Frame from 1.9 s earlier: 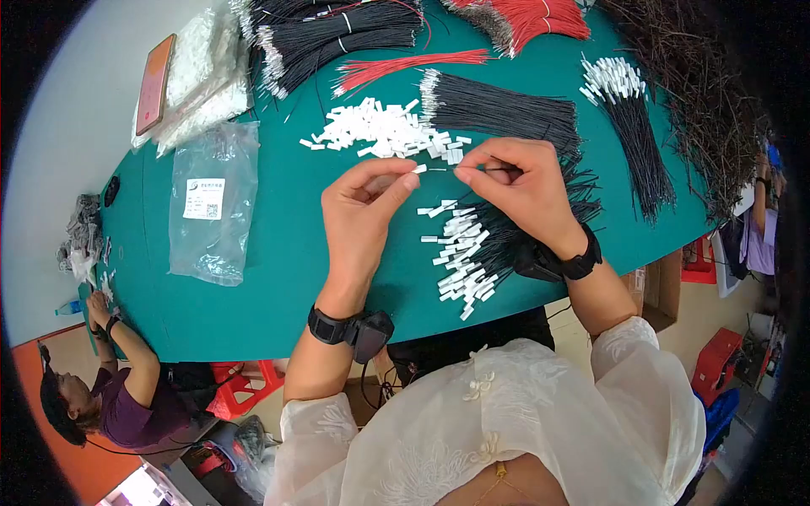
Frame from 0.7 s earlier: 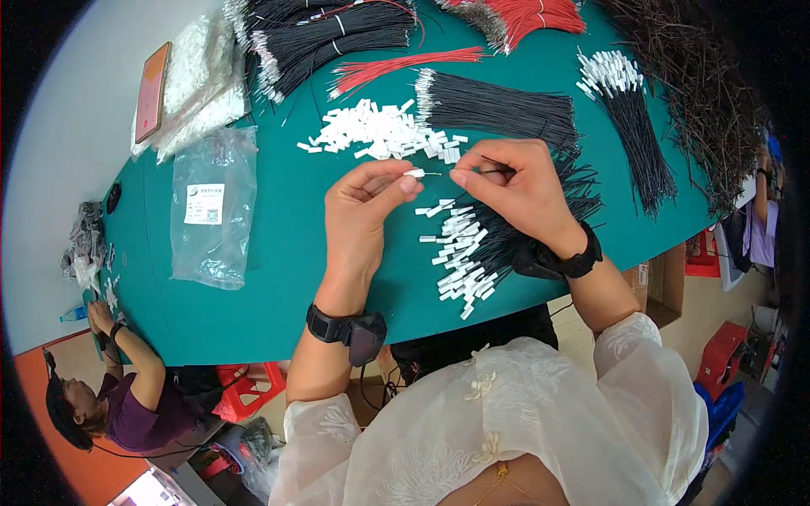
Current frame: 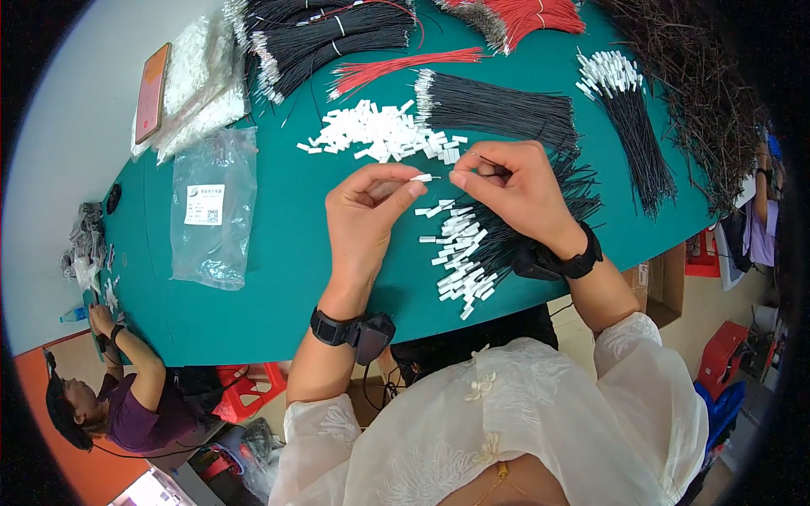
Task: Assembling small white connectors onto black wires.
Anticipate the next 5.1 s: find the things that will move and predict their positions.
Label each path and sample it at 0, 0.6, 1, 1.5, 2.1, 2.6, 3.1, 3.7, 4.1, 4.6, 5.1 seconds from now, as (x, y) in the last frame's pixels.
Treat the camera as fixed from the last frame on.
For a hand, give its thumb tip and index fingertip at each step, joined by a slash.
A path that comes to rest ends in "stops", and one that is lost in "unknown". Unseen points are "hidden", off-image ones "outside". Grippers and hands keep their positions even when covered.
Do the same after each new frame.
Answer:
small white connector: (421, 178) (428, 182) (431, 183) (434, 184) (434, 185) (433, 186) (448, 204) hidden hidden hidden hidden
small white connector: hidden hidden hidden hidden hidden hidden hidden hidden (437, 176) (412, 176) hidden
black wire: hidden hidden hidden hidden hidden (476, 186) (473, 177) (469, 168) (466, 161) (441, 166) (471, 176)
left hand: (418, 185)/(413, 171) (423, 189)/(418, 178) (425, 189)/(422, 180) (427, 188)/(424, 179) (427, 191)/(424, 179) (428, 188)/(424, 185) (435, 204)/(434, 199) (426, 187)/(425, 180) (432, 181)/(436, 174) (414, 175)/(418, 167) (416, 182)/(415, 175)
right hand: (458, 178)/(465, 177) (458, 181)/(461, 175) (457, 183)/(460, 175) (459, 183)/(462, 177) (465, 190)/(457, 185) (469, 183)/(478, 177) (475, 176)/(486, 171) (466, 162)/(467, 144) (449, 186)/(452, 179) (455, 172)/(454, 177) (448, 184)/(447, 172)

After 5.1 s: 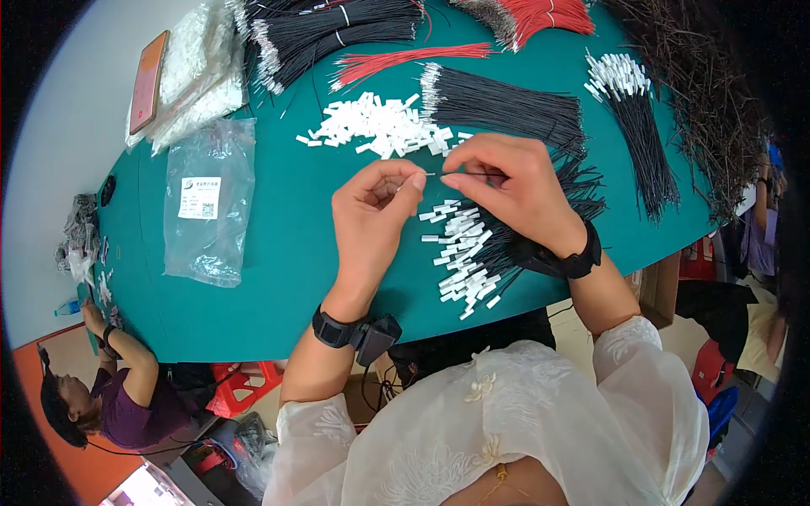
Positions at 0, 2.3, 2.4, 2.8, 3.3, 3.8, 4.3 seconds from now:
small white connector: hidden (423, 169) (423, 169) (420, 168) (421, 172) (426, 176) (435, 182)
left hand: (421, 179)/(420, 171) (408, 170)/(410, 166) (410, 172)/(410, 167) (419, 179)/(411, 161) (420, 183)/(412, 163) (425, 186)/(419, 169) (433, 192)/(427, 177)
right hand: (455, 182)/(454, 169) (465, 169)/(471, 167) stops

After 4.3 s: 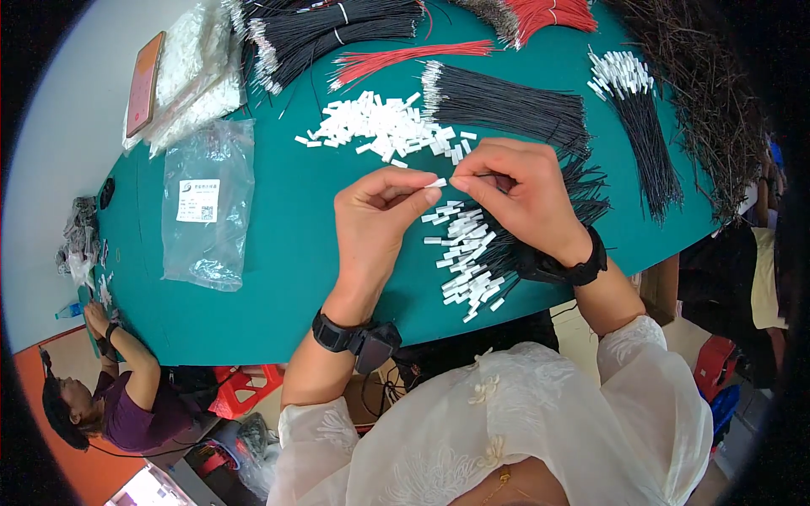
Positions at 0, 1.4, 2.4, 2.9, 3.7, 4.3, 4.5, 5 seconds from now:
small bunch of black wires: hidden (506, 97) (441, 168) (460, 160) (470, 152) (474, 158) (474, 158) (486, 150)
left hand: (434, 194)/(429, 178) (445, 181)/(442, 177) (412, 167)/(416, 153) (405, 167)/(405, 153) (411, 170)/(409, 165) (409, 171)/(407, 166) (409, 171)/(409, 169) (405, 171)/(400, 164)
right hand: (463, 181)/(465, 176) (516, 100)/(517, 88) (436, 182)/(433, 162) (449, 170)/(456, 167) (452, 164)/(463, 162) (452, 166)/(457, 159) (453, 169)/(458, 157) (466, 167)/(471, 148)

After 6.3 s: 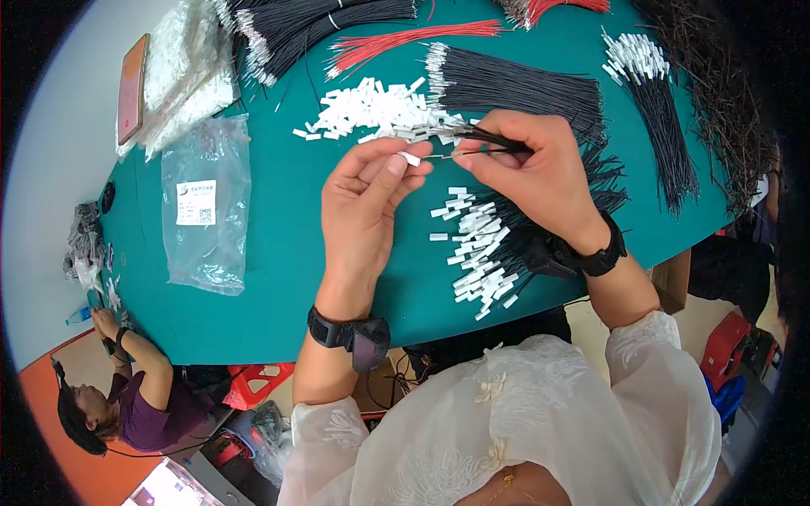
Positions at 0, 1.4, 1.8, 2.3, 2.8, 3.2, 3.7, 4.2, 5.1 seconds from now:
small bunch of black wires: (494, 140) (493, 146) (493, 146) (493, 150) (484, 157) (484, 162) (499, 128) (470, 153) (486, 148)
small white connector: (409, 158) (412, 164) (416, 164) (426, 167) (431, 169) (434, 171) hidden hidden hidden
small white connector: hidden hidden hidden hidden hidden hidden hidden (370, 148) (393, 165)
left hand: (397, 155)/(406, 140) (392, 157)/(401, 162) (397, 159)/(408, 155) (419, 169)/(420, 156) (423, 173)/(424, 161) (428, 172)/(429, 162) (458, 209)/(455, 194) (363, 153)/(359, 141) (414, 170)/(413, 161)
right hand: (471, 160)/(471, 146) (472, 165)/(467, 149) (473, 167)/(466, 152) (473, 168)/(468, 152) (462, 170)/(465, 157) (463, 173)/(467, 157) (500, 136)/(523, 131) (455, 164)/(467, 159) (456, 164)/(462, 166)

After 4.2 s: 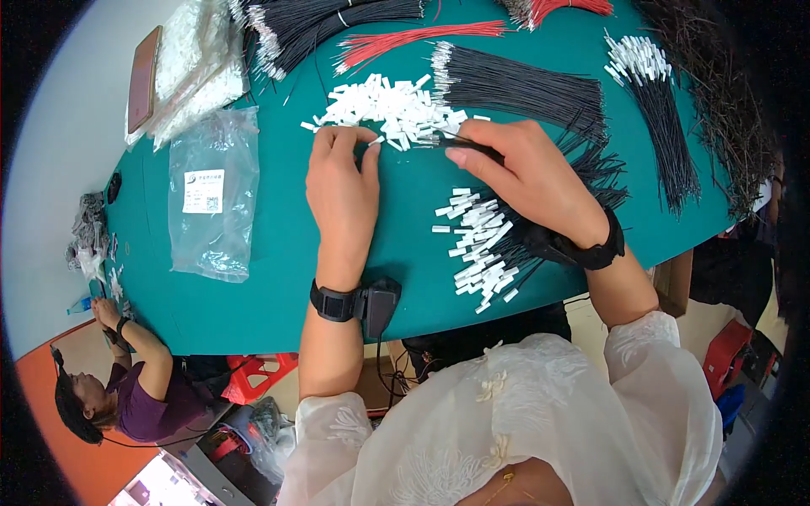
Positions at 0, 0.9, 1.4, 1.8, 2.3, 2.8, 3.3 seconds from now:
small bunch of black wires: (475, 147) (490, 142) (499, 142) (512, 137) (512, 139) (510, 142) (508, 145)
small white connector: (377, 142) (399, 157) (415, 168) (421, 153) stops
left hand: (371, 146)/(366, 134) (420, 162)/(419, 153) (428, 166)/(427, 157) (415, 162)/(416, 143) (415, 163)/(411, 142) (407, 153)/(411, 146) (405, 151)/(415, 157)
right hand: (459, 157)/(471, 153) (460, 157)/(466, 159) (471, 164)/(471, 148) (477, 154)/(480, 138) stops

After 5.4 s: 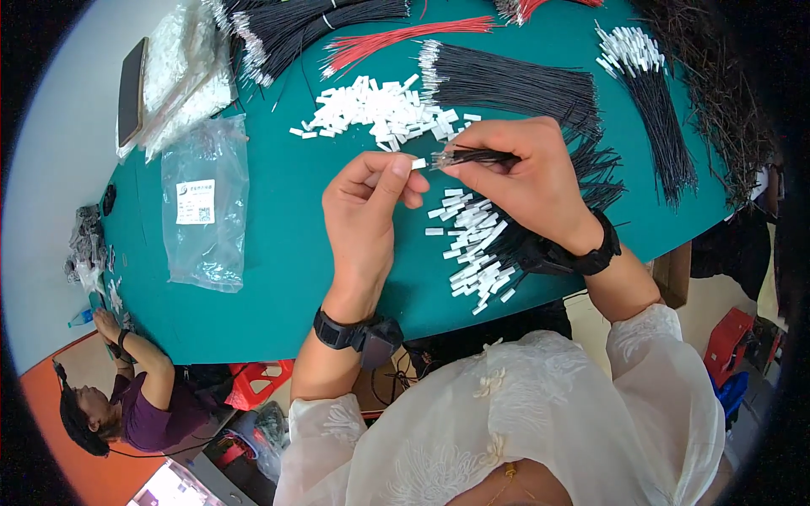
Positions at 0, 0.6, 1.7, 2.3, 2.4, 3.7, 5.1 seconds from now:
small bunch of black wires: (483, 156) (480, 156) (473, 150) (473, 151) (473, 151) (492, 133) (490, 140)
small white connector: hidden hidden (400, 148) (389, 169) (389, 170) (409, 154) (413, 161)
left hand: (403, 158)/(412, 162) (412, 158)/(420, 162) (403, 157)/(398, 141) (406, 167)/(405, 156) (405, 168)/(404, 157) (407, 159)/(408, 138) (413, 173)/(403, 153)
right hand: (459, 170)/(457, 152) (464, 163)/(462, 149) (448, 163)/(462, 168) (447, 163)/(467, 162) (448, 164)/(467, 162) (457, 150)/(478, 145) (456, 152)/(470, 148)

